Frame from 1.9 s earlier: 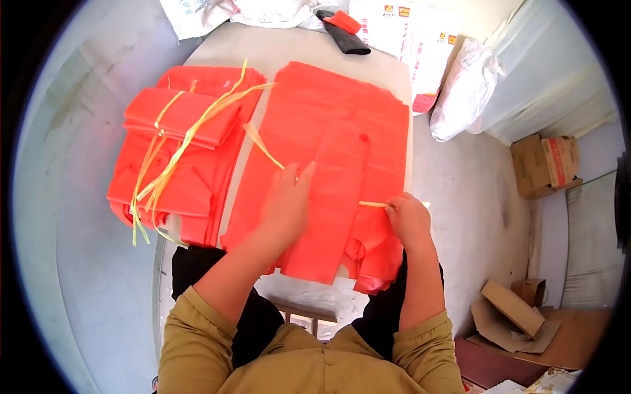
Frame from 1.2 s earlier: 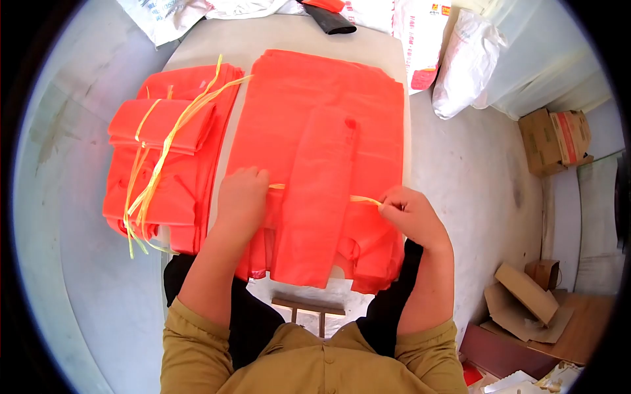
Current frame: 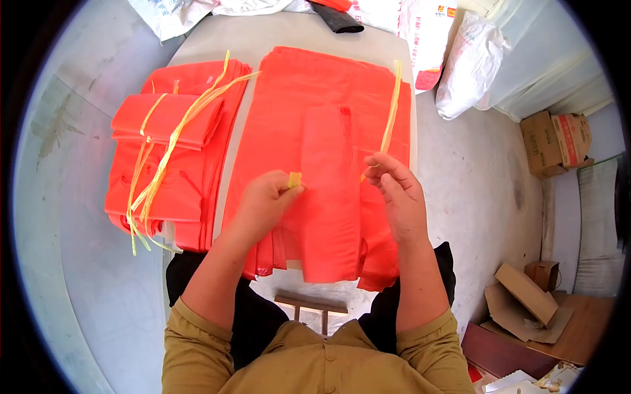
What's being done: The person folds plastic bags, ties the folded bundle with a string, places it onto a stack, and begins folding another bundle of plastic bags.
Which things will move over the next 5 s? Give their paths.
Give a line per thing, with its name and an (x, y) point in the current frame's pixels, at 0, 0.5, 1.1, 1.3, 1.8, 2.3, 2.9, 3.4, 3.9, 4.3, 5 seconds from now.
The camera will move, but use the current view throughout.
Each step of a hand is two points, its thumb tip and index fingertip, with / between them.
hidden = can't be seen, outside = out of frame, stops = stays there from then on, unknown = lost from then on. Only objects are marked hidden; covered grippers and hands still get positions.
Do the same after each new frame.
yellow tying string: (367, 175) (330, 189) (322, 192) (320, 191) (319, 196) (322, 195) (319, 189) (307, 189) (315, 201) (323, 187) (313, 185)
left hand: (296, 189)/(294, 189) (318, 199)/(319, 185) (321, 197)/(322, 194) (319, 195)/(316, 194) (320, 196)/(316, 196) (320, 191)/(318, 196) (296, 188)/(289, 189) (301, 183)/(296, 189) (309, 196)/(313, 187) (308, 196)/(311, 185) (309, 192)/(305, 192)
right hand: (384, 175)/(372, 157) (336, 200)/(330, 191) (326, 198)/(327, 196) (327, 194)/(332, 180) (334, 196)/(328, 188) (331, 199)/(331, 197) (338, 193)/(339, 180) (319, 189)/(322, 202) (314, 195)/(310, 188) (318, 191)/(312, 188) (320, 193)/(308, 181)

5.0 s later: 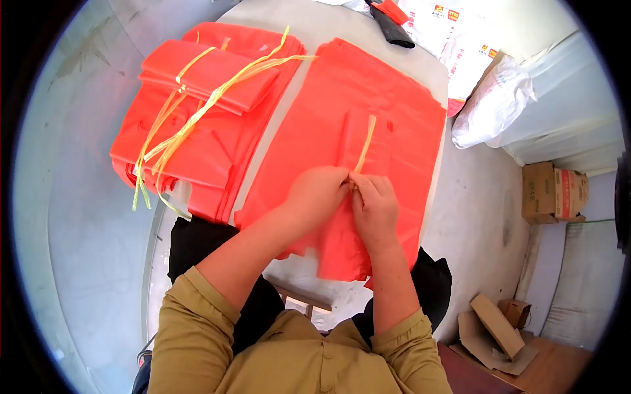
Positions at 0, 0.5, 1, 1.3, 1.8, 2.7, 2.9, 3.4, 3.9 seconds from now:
folded red plastic bag bundle: (356, 192) (357, 193) (357, 192) (358, 193) (357, 195) (339, 198) (347, 202) (360, 218) (376, 204)
yellow tying string: (354, 179) (356, 185) (356, 187) (357, 187) (355, 189) (342, 186) (346, 193) (356, 208) (367, 187)
left hand: (348, 184)/(342, 184) (346, 189)/(342, 188) (345, 188)/(342, 188) (341, 183)/(337, 183) (335, 193)/(334, 176) (326, 201)/(340, 207) (335, 221)/(343, 208) (338, 266)/(347, 235) (340, 279)/(352, 258)
right hand: (358, 188)/(353, 175) (357, 190)/(357, 181) (355, 192)/(358, 179) (362, 194)/(366, 176) (378, 204)/(395, 182) (358, 210)/(357, 192) (356, 215)/(355, 197) (365, 227)/(372, 200) (376, 207)/(389, 176)

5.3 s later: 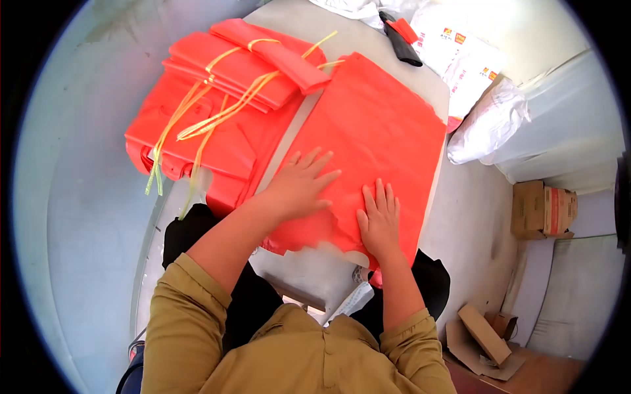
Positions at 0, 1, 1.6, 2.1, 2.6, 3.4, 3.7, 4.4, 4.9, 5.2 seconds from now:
left hand: (328, 202)/(337, 169) (327, 168)/(336, 142) (353, 199)/(371, 177) (341, 177)/(351, 153) (345, 224)/(357, 200) (354, 212)/(357, 203) (352, 205)/(356, 198) (297, 142)/(292, 137) (303, 193)/(292, 154) (295, 209)/(295, 164)
right hand: (360, 211)/(366, 187) (379, 190)/(388, 167) (381, 197)/(386, 173) (360, 233)/(358, 223) (375, 215)/(375, 208) (369, 217)/(371, 205) (370, 212)/(370, 201) (377, 201)/(375, 194) (367, 218)/(367, 211) (361, 231)/(358, 227)

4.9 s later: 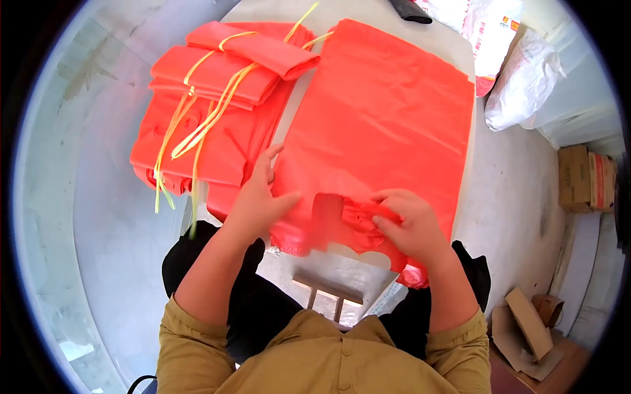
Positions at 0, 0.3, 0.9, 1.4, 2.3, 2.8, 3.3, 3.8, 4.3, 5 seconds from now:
unfolded red plastic bags: (370, 138) (368, 140) (381, 139) (380, 139) (381, 144) (379, 144) stops
left hand: (297, 195)/(282, 151) (288, 215)/(284, 163) (328, 185)/(327, 142) (353, 159)/(347, 146) (357, 192)/(381, 181) (354, 194)/(377, 185) (359, 203)/(376, 196) (360, 205)/(377, 196) (359, 193)/(378, 180) (348, 192)/(368, 181)
right hand: (379, 216)/(378, 207) (375, 230)/(370, 227) (373, 242)/(373, 238) (372, 241)/(374, 240) (468, 178)/(466, 166) (467, 179)/(467, 165) (456, 158)/(460, 147) (459, 163)/(461, 156) (468, 174)/(467, 160) (467, 150)/(461, 144)

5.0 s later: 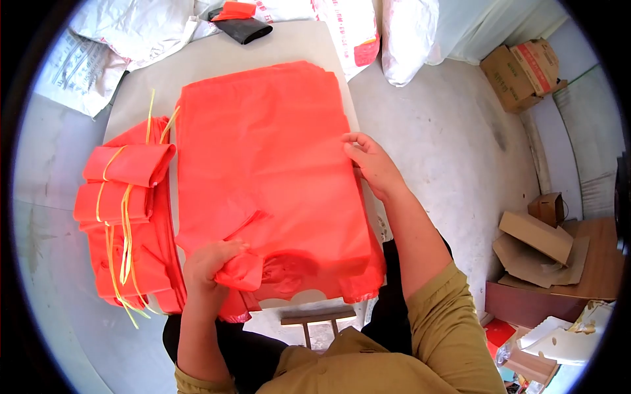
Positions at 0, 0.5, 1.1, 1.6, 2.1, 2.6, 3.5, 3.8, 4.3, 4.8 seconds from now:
unfolded red plastic bags: (268, 177) (261, 181) (458, 249) (266, 184) (239, 201) (239, 216) (212, 226) (210, 221) (213, 208) (204, 243)
left hand: (234, 264)/(240, 249) (227, 279)/(232, 263) (372, 313)/(386, 299) (302, 260)/(311, 259) (278, 277)/(286, 270) (273, 274)/(294, 261) (284, 300)/(273, 277) (180, 256)/(188, 246) (173, 226)/(170, 209) (186, 286)/(163, 241)
right hand: (345, 144)/(340, 139) (334, 156)/(328, 138) (527, 182)/(520, 152) (296, 72)/(292, 65) (183, 160)/(183, 152) (305, 223)/(298, 186) (273, 261)/(240, 244) (273, 244)/(253, 221) (275, 226)/(260, 202) (271, 254)/(254, 228)

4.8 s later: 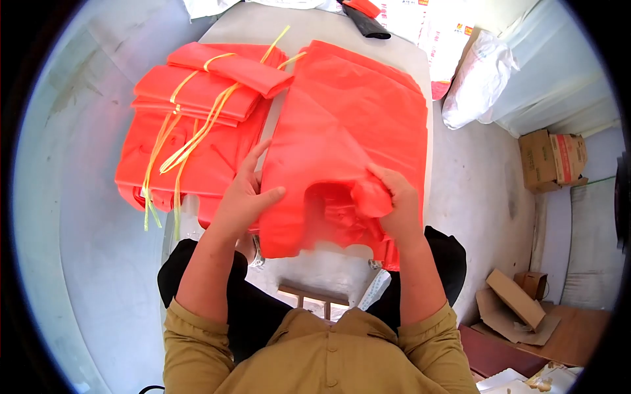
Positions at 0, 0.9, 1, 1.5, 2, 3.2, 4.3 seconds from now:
unfolded red plastic bags: (320, 160) (327, 175) (327, 178) (325, 172) (331, 165) (329, 173) (325, 162)
left hand: (282, 189)/(270, 142) (250, 195)/(254, 176) (247, 197)/(251, 179) (332, 235)/(336, 204) (348, 212)/(350, 207) (372, 252)/(378, 230) (251, 191)/(251, 177)
right hand: (370, 193)/(369, 167) (369, 222)/(373, 203) (375, 219)/(386, 194) (410, 218)/(418, 202) (418, 202)/(417, 184) (397, 217)/(382, 213) (334, 223)/(332, 210)

